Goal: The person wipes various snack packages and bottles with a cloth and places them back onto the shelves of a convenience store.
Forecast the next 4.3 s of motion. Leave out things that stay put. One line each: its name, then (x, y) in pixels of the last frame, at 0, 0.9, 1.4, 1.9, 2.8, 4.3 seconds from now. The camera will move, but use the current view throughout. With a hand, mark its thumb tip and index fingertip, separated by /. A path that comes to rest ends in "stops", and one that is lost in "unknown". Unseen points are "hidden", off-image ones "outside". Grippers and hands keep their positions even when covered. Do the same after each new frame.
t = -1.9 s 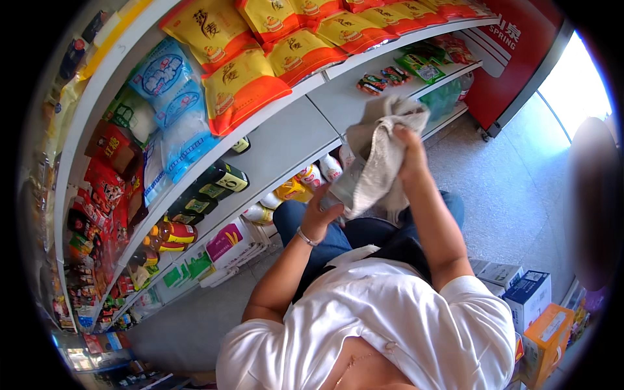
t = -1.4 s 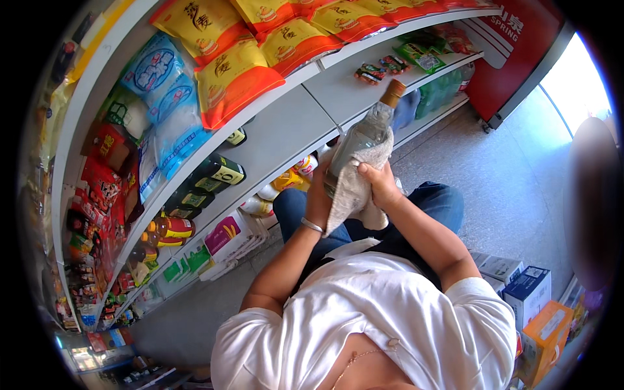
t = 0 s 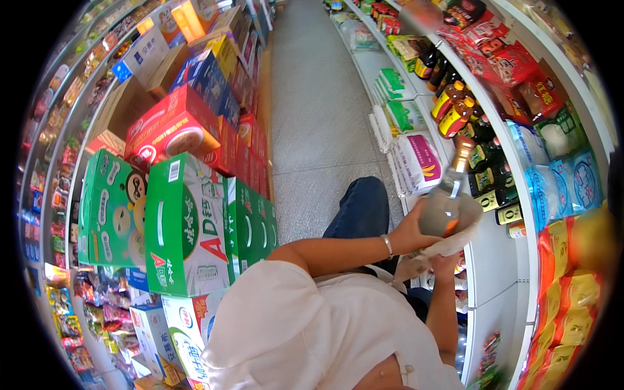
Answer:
beige cleaning cloth: (444, 244) (440, 245) (435, 246) (455, 271) (436, 287) (444, 302)
clear glass bottle with red cap: (445, 200) (454, 274) (455, 266) (431, 212) (403, 199) (497, 260)
left hand: (442, 244)/(436, 200) (460, 288)/(461, 275) (463, 280)/(456, 263) (443, 223)/(435, 213) (431, 188)/(427, 182) (499, 273)/(495, 265)
right hand: (430, 254)/(444, 227) (460, 258)/(453, 248) (446, 253)/(445, 249) (476, 259)/(478, 255) (440, 286)/(443, 284) (450, 306)/(454, 305)

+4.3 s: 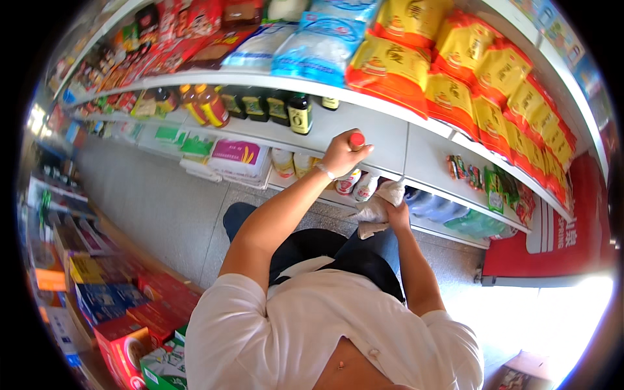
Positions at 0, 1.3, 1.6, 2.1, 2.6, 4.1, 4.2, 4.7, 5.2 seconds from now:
beige cleaning cloth: (378, 205) (399, 209) (350, 193) (325, 207) (329, 201) (382, 91) (379, 94) (383, 141) (328, 155)
clear glass bottle with red cap: (355, 144) (229, 177) (197, 245) (231, 300) stops
clear glass bottle with orange label: hidden hidden hidden hidden hidden hidden hidden (351, 143) (298, 241)
left hand: (370, 148)/(359, 149) (233, 171)/(223, 177) (196, 240)/(195, 243) (227, 293)/(224, 296) (237, 297)/(233, 301) (242, 221)/(240, 215) (241, 224)/(240, 218) (272, 221)/(265, 212) (301, 249)/(299, 213)
right hand: (385, 202)/(389, 196) (409, 200)/(410, 198) (348, 180)/(349, 173) (318, 195)/(321, 185) (327, 193)/(329, 185) (384, 64)/(392, 55) (372, 60)/(380, 50) (398, 120)/(407, 110) (375, 179)/(358, 150)

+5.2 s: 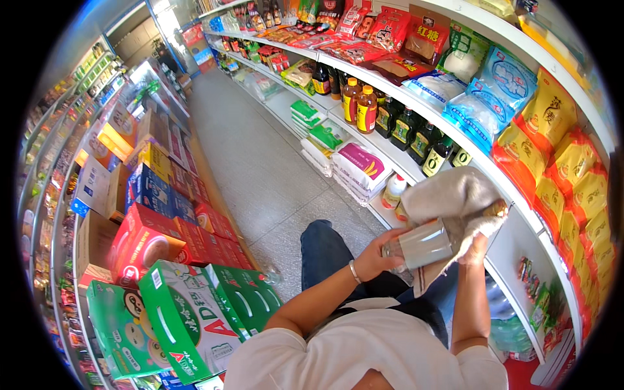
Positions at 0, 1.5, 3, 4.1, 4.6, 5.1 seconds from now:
beige cleaning cloth: (453, 200) (469, 243) (405, 245) (380, 223) (378, 222) (406, 226)
clear glass bottle with orange label: (429, 243) (432, 275) (404, 208) (261, 246) (267, 268) (266, 269)
left hand: (403, 260)/(412, 232) (407, 290)/(408, 257) (408, 257)/(406, 246) (257, 248)/(255, 247) (259, 266)/(259, 267) (258, 272)/(256, 271)
right hand: (480, 235)/(474, 208) (478, 223)/(479, 206) (423, 216)/(396, 212) (386, 204)/(393, 201) (384, 201)/(391, 200) (420, 211)/(426, 215)

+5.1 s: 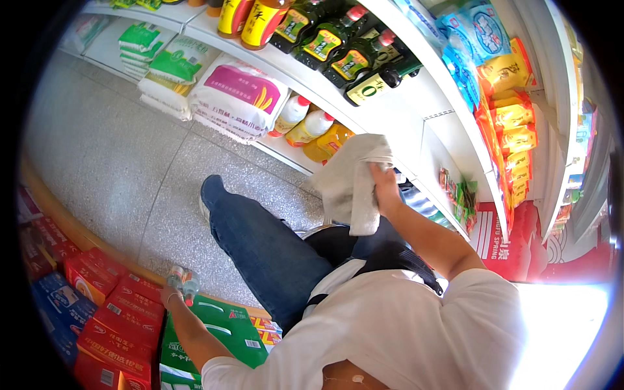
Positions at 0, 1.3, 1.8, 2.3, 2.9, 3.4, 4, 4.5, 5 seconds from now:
beige cleaning cloth: (353, 177) (434, 166) (454, 180) (436, 183) (438, 206) (416, 223) (418, 226) (421, 193) (356, 188)
dark soy sauce bottle with green cap: hidden (420, 190) (440, 209) (434, 220) (452, 240) (450, 214) (464, 253) (496, 263) (398, 240)
left hand: (173, 289)/(169, 288) (396, 212)/(404, 175) (400, 243)/(403, 213) (400, 254)/(390, 228) (420, 285)/(424, 256) (414, 257)/(413, 236) (479, 235)/(482, 225) (467, 227)/(475, 228) (396, 227)/(404, 221)
right hand: (374, 160)/(373, 158) (447, 173)/(445, 159) (461, 193)/(451, 169) (445, 195)/(433, 168) (461, 186)/(431, 159) (416, 231)/(399, 199) (393, 258)/(411, 217) (429, 197)/(421, 174) (351, 185)/(341, 160)

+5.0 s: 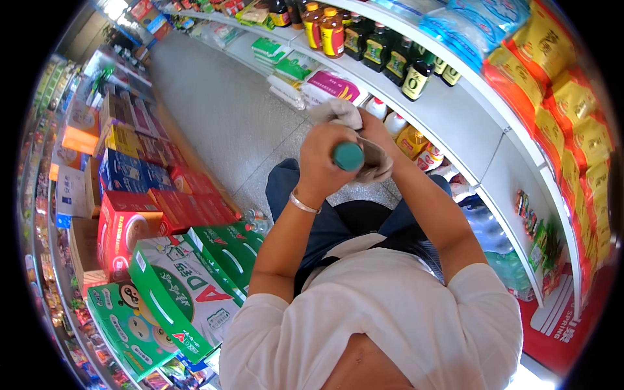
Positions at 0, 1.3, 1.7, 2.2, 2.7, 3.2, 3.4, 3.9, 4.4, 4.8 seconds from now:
beige cleaning cloth: (356, 136) (388, 152) (394, 138) (419, 79) (415, 120) (429, 131) (443, 150) (398, 175) (420, 181) (387, 191)
dark soy sauce bottle with green cap: (347, 156) (242, 209) (239, 213) (237, 211) stops
dark soy sauce bottle with green cap: (417, 77) (417, 77) (417, 77) (406, 117) (389, 169) (392, 165) (410, 202) (403, 135) (403, 157) (354, 160)
left hand: (348, 145)/(342, 132) (237, 207)/(231, 210) (229, 211)/(223, 213) (238, 188)/(233, 184) (350, 154)/(376, 158) (372, 202)/(375, 169) (374, 226)/(393, 197) (383, 181)/(382, 150) (370, 183)/(369, 174) (361, 121)/(357, 113)
right hand: (344, 128)/(346, 115) (391, 149)/(395, 137) (407, 145)/(412, 135) (429, 55)/(450, 52) (437, 125)/(438, 99) (445, 144)/(434, 121) (473, 156)/(463, 119) (406, 163)/(405, 138) (403, 174)/(391, 142) (376, 210)/(376, 158)

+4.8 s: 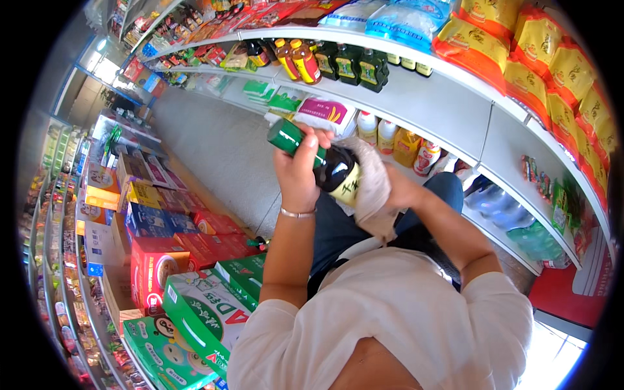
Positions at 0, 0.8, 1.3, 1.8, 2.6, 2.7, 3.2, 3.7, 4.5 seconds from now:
beige cleaning cloth: (372, 190) (361, 191) (394, 186) (378, 186) (364, 140) (374, 121) (406, 106) (433, 94) (363, 136)
dark soy sauce bottle with green cap: (330, 168) (331, 176) (240, 189) (247, 227) (251, 232) stops
dark soy sauce bottle with green cap: (424, 69) (424, 69) (424, 69) (424, 69) (424, 69) (424, 69) hidden hidden (344, 145)
left hand: (316, 133)/(312, 128) (332, 169)/(324, 158) (236, 186)/(230, 191) (246, 230)/(241, 233) (241, 224)/(236, 224) (239, 215)/(235, 214) (280, 202)/(275, 195) (322, 171)/(318, 163) (343, 178)/(321, 150)
right hand: (366, 209)/(356, 163) (334, 157)/(330, 149) (393, 163)/(395, 158) (380, 168)/(382, 168) (374, 134)/(382, 120) (391, 112)/(397, 101) (433, 52)/(441, 51) (454, 58)/(460, 57) (357, 106)/(353, 102)

